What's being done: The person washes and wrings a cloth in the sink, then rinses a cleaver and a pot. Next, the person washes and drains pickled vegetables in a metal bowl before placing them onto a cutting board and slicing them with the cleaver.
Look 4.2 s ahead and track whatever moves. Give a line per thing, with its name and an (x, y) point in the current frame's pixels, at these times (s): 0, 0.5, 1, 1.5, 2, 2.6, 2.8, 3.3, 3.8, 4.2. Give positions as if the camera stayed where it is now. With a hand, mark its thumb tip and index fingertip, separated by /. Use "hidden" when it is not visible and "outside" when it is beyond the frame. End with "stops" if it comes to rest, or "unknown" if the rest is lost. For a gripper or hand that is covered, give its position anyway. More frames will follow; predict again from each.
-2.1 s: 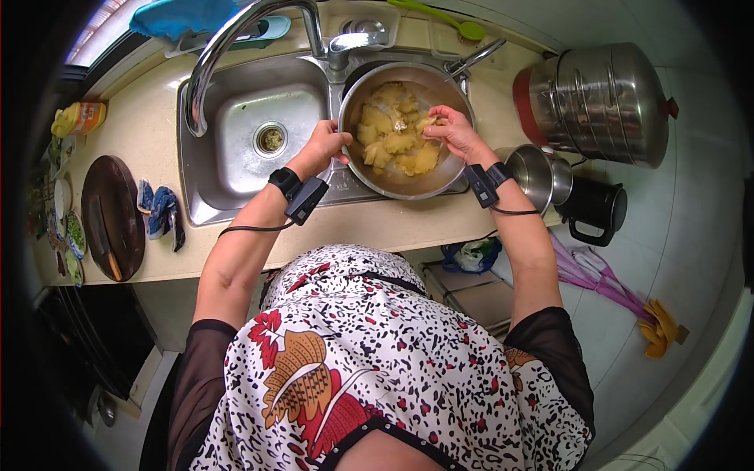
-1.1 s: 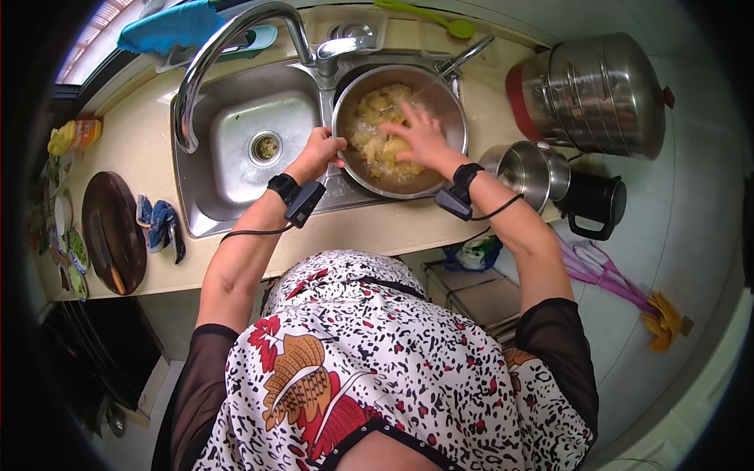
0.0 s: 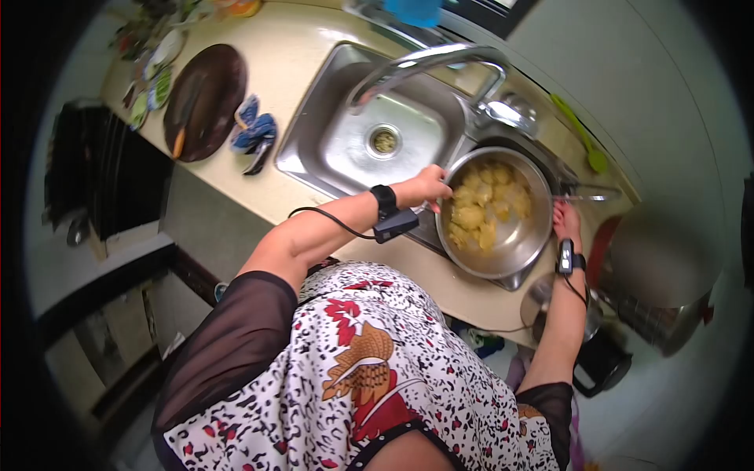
stainless steel bowl: (494, 213) (465, 221) (355, 218) (267, 206) (252, 182) stops
yellow-green pickled vegetables: (485, 206) (455, 217) (346, 216) (257, 210) (247, 181) (264, 183) (261, 184) (257, 184) (246, 183) (220, 178)
left hand: (448, 194)/(454, 190) (410, 212)/(421, 206) (299, 224)/(311, 215) (230, 211)/(238, 207) (215, 182)/(216, 167) (265, 209)/(262, 157) (256, 207)/(259, 157) (253, 192)/(242, 168) (239, 175)/(246, 163) (213, 173)/(228, 158)
right hand: (561, 201)/(555, 196) (563, 200)/(561, 194) (474, 209)/(475, 202) (316, 204)/(315, 198) (265, 212)/(271, 178) (275, 203)/(268, 160) (276, 193)/(271, 159) (265, 192)/(270, 177) (246, 188)/(255, 178) (218, 183)/(223, 176)

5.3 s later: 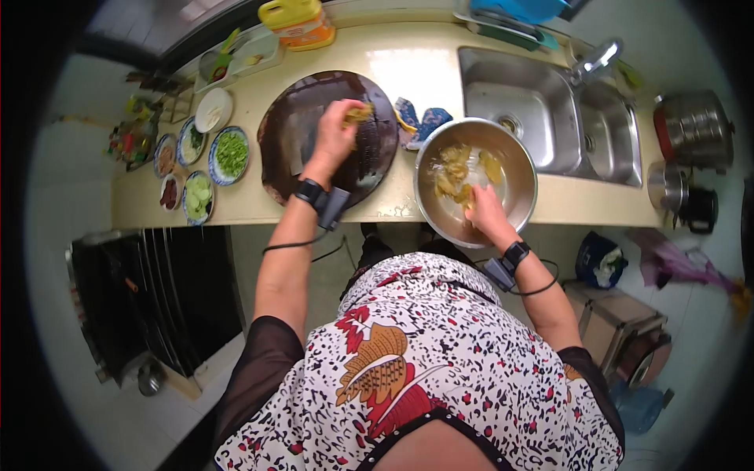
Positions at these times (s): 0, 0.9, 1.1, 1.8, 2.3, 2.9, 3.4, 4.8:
yellow-green pickled vegetables: (459, 174) (460, 176) (469, 188) (470, 192) (463, 193) (464, 185) (460, 190) (469, 177)
left hand: (353, 121)/(360, 106) (447, 170)/(458, 146) (460, 179)/(472, 141) (454, 175)/(459, 162) (456, 182)/(464, 169) (478, 172)/(479, 169) (462, 180)/(458, 165) (470, 176)/(467, 171)
right hand: (472, 211)/(474, 193) (482, 175)/(487, 169) (489, 169)/(498, 162) (495, 193)/(498, 184) (481, 191)/(487, 185) (475, 174)/(476, 166) (488, 175)/(487, 164) (490, 167)/(485, 168)

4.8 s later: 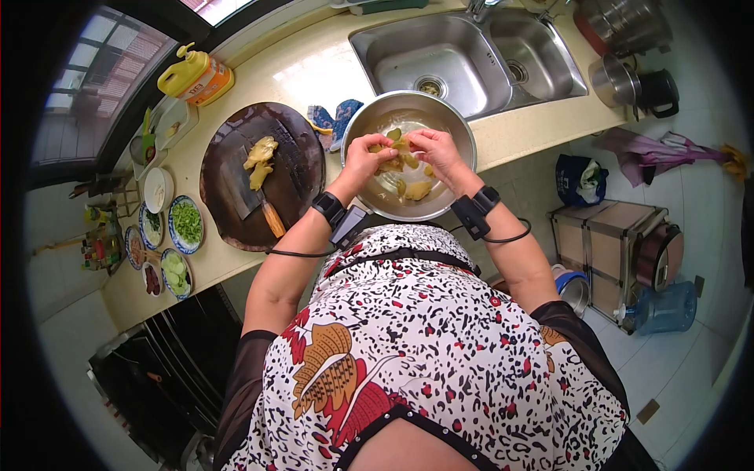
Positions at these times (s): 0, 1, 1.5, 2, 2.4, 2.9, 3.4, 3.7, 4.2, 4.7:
yellow-green pickled vegetables: (399, 153) (404, 152) (265, 159) (272, 159) (262, 162) (253, 164) stops
left hand: (395, 152)/(392, 148) (374, 149)/(370, 141) (240, 164)/(236, 159) (248, 167)/(246, 159) (234, 164)/(232, 163) (300, 176)/(291, 177) (386, 160)/(384, 151) (389, 167)/(389, 158) (409, 189)/(404, 180) (400, 190)/(399, 181)
right hand: (410, 135)/(407, 138) (420, 150)/(425, 145) (289, 172)/(290, 171) (410, 147)/(412, 145) (403, 165)/(410, 148) (391, 147)/(388, 143) (418, 148)/(406, 136) (408, 159)/(404, 155) (415, 193)/(404, 165) (409, 192)/(403, 174)

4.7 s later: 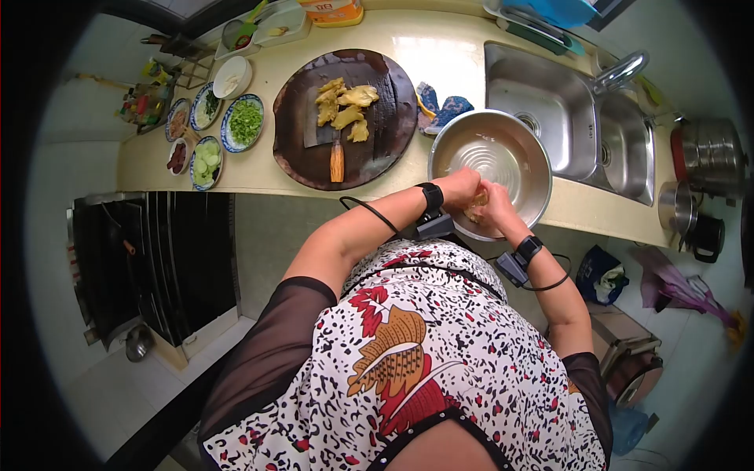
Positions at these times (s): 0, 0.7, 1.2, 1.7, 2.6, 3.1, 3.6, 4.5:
left hand: (467, 201)/(471, 193) (421, 130)/(418, 129) (317, 101)/(322, 89) (307, 105)/(308, 101) (325, 121)/(333, 121) (343, 123)/(343, 123) (345, 126)/(344, 128) (345, 133)/(350, 132)
right hand: (475, 207)/(478, 189) (481, 176)/(486, 164) (328, 104)/(330, 91) (352, 134)/(366, 125) (361, 135)/(366, 129) (354, 134)/(361, 132) (357, 131)/(364, 133) (353, 135)/(353, 139)

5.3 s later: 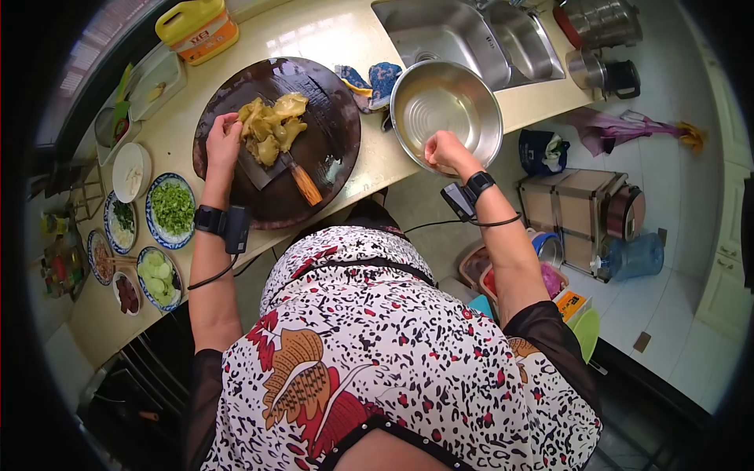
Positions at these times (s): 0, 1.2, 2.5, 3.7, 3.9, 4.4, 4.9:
yellow-green pickled vegetables: (272, 125) (271, 127) (267, 130) (267, 128) (264, 130) (264, 128) (248, 143)
cleaver with wooden handle: (276, 167) (276, 167) (276, 167) (276, 167) (276, 167) (269, 157) (244, 169)
left hand: (239, 123)/(235, 117) (252, 144)/(252, 137) (232, 151)/(233, 148) (234, 162)/(238, 153) (231, 163)/(231, 160) (208, 184)/(211, 179) (203, 200)/(200, 191)
right hand: (434, 161)/(432, 157) (423, 144)/(422, 135) (415, 155)/(416, 153) (336, 115)/(334, 110) (286, 131)/(285, 122) (282, 169)/(289, 165) (276, 185)/(266, 187)

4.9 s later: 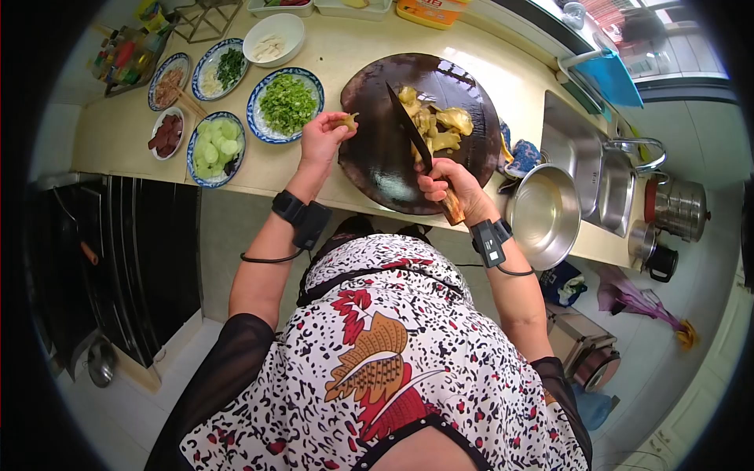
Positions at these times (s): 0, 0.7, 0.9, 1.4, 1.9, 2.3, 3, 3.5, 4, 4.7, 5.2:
yellow-green pickled vegetables: (435, 124) (425, 129) (429, 128) (433, 126) (442, 129) (453, 131) (450, 131) (434, 129) (435, 126) (446, 122) (455, 125)
cleaver with wooden handle: (416, 139) (496, 151) (496, 160) (486, 160) (485, 160) (487, 161) (487, 157) (470, 146) (484, 157) (491, 154) (494, 143)
left hand: (345, 126)/(348, 116) (403, 148)/(415, 144) (406, 145)/(419, 139) (404, 145)/(411, 138) (453, 132)/(458, 122) (445, 138)/(461, 125) (459, 137)/(467, 114) (433, 156)/(448, 140) (449, 117)/(445, 110) (456, 131)/(467, 104) (463, 122)/(476, 111)
right hand: (433, 174)/(424, 168) (499, 170)/(498, 172) (495, 178)/(493, 178) (486, 182)/(486, 186) (482, 183)/(480, 191) (488, 185)/(487, 194) (496, 184)/(494, 194) (476, 186)/(474, 194) (486, 187)/(484, 196) (485, 176)/(484, 185) (494, 166)/(495, 173)

